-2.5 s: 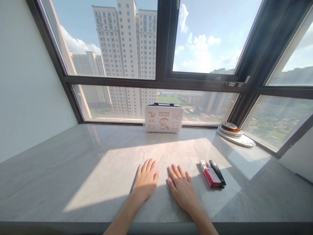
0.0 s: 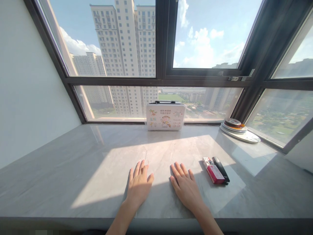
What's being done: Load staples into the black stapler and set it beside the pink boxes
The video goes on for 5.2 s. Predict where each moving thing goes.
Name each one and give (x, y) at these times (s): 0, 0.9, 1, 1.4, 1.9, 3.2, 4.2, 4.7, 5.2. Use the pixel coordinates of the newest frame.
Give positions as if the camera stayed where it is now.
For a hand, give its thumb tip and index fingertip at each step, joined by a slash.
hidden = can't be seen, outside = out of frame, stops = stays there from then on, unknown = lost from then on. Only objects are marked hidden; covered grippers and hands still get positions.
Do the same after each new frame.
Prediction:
black stapler: (221, 170) (221, 170) (221, 170) (221, 170) (221, 170) (219, 168) (171, 169) (187, 178) (186, 179)
small white box: (208, 161) (208, 161) (208, 161) (208, 161) (208, 161) (208, 161) (160, 159) stops
pink staple box: (216, 172) (216, 172) (216, 172) (216, 172) (216, 172) (216, 172) (159, 170) (147, 167) (136, 181)
left hand: (150, 175)/(149, 166) (153, 170)/(152, 161) (153, 170)/(152, 161) (155, 174)/(153, 162) (158, 181)/(153, 166) (158, 185)/(156, 170) (162, 172)/(156, 161) (149, 166)/(147, 164) (139, 181)/(140, 172)
right hand: (173, 178)/(172, 166) (173, 177)/(172, 166) (173, 177)/(172, 166) (173, 178)/(172, 166) (173, 178)/(172, 166) (220, 165)/(218, 162) (171, 167)/(171, 174) (188, 175)/(185, 180) (187, 176)/(185, 177)

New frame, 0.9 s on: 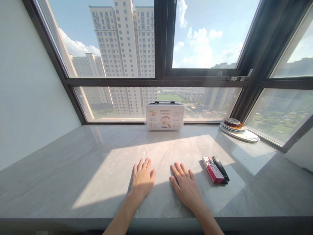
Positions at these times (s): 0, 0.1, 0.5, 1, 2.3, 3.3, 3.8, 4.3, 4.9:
black stapler: (221, 169) (221, 169) (221, 169) (221, 169) (218, 167) (171, 169) (187, 177) (186, 178) (188, 181)
small white box: (207, 161) (207, 161) (207, 161) (207, 161) (207, 161) (160, 159) stops
pink staple box: (216, 172) (216, 172) (216, 172) (216, 172) (216, 172) (159, 170) (147, 166) (137, 181) (133, 181)
left hand: (153, 169)/(152, 160) (153, 170)/(153, 161) (155, 173)/(153, 162) (158, 181)/(153, 165) (158, 184)/(156, 169) (162, 171)/(156, 161) (149, 166)/(147, 164) (139, 180)/(140, 172) (162, 176)/(163, 169)
right hand: (173, 177)/(172, 166) (173, 177)/(172, 166) (173, 177)/(172, 165) (173, 177)/(172, 165) (220, 164)/(218, 161) (171, 166)/(171, 174) (188, 174)/(185, 179) (186, 176)/(185, 177) (189, 178)/(186, 171)

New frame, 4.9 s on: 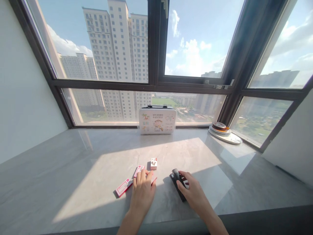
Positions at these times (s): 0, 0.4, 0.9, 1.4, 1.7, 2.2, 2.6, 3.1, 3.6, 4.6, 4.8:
black stapler: (179, 183) (161, 178) (167, 175) (167, 175) (167, 175) (167, 174) (168, 177) stops
pink staple box: (151, 178) (154, 183) (159, 190) (158, 191) (158, 191) (158, 191) (156, 191) (154, 192) (154, 191) (160, 190) (158, 190)
left hand: (154, 181)/(155, 174) (161, 200)/(163, 183) (152, 198)/(154, 186) (152, 199)/(152, 190) (152, 199)/(153, 190) (152, 199)/(154, 189) (152, 197)/(154, 187) (152, 197)/(153, 188) (152, 197)/(153, 188) (150, 189)/(147, 196) (151, 189)/(150, 196)
right hand: (179, 181)/(177, 174) (159, 180)/(157, 175) (187, 167)/(184, 168) (165, 185)/(169, 192) (164, 185)/(166, 193) (159, 182)/(158, 178) (155, 181)/(155, 179) (151, 177)/(151, 180) (154, 182)/(152, 184) (167, 187)/(170, 194) (165, 187)/(168, 195)

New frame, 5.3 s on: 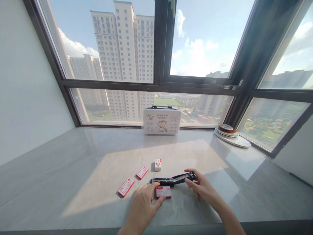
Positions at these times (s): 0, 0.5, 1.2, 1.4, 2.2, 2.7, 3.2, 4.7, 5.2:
black stapler: (173, 180) (161, 178) (165, 175) (165, 176) (167, 174) (163, 177) (137, 173) stops
small white box: (158, 164) (158, 164) (158, 164) (158, 164) (158, 164) (156, 166) (133, 163) stops
pink staple box: (142, 172) (142, 172) (142, 172) (142, 172) (147, 166) (150, 166) (127, 163) (124, 163) (124, 163)
pink staple box: (163, 192) (163, 192) (136, 194) (131, 193) hidden hidden hidden hidden hidden
left hand: (162, 197)/(160, 184) (161, 199)/(160, 190) (138, 194)/(134, 195) (134, 192)/(129, 193) (154, 178)/(154, 164) (156, 177)/(157, 167) (130, 173)/(134, 165) (127, 173)/(132, 164) (127, 174)/(132, 163)
right hand: (187, 178)/(186, 173) (160, 182)/(163, 177) (164, 176)/(167, 175) (164, 176)/(167, 175) (168, 174)/(169, 176) (164, 173)/(160, 174) (137, 171)/(134, 171) stops

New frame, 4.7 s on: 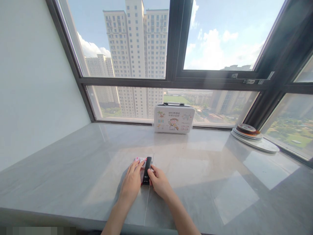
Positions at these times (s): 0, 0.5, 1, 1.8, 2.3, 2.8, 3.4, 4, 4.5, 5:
left hand: (139, 171)/(144, 161) (139, 171)/(144, 161) (137, 172)/(144, 161) (176, 184)/(178, 172) (176, 184)/(178, 172) unknown
right hand: (148, 169)/(145, 167) (148, 169)/(145, 170) (164, 170)/(166, 164) (180, 185)/(177, 172) (179, 185)/(177, 173) unknown

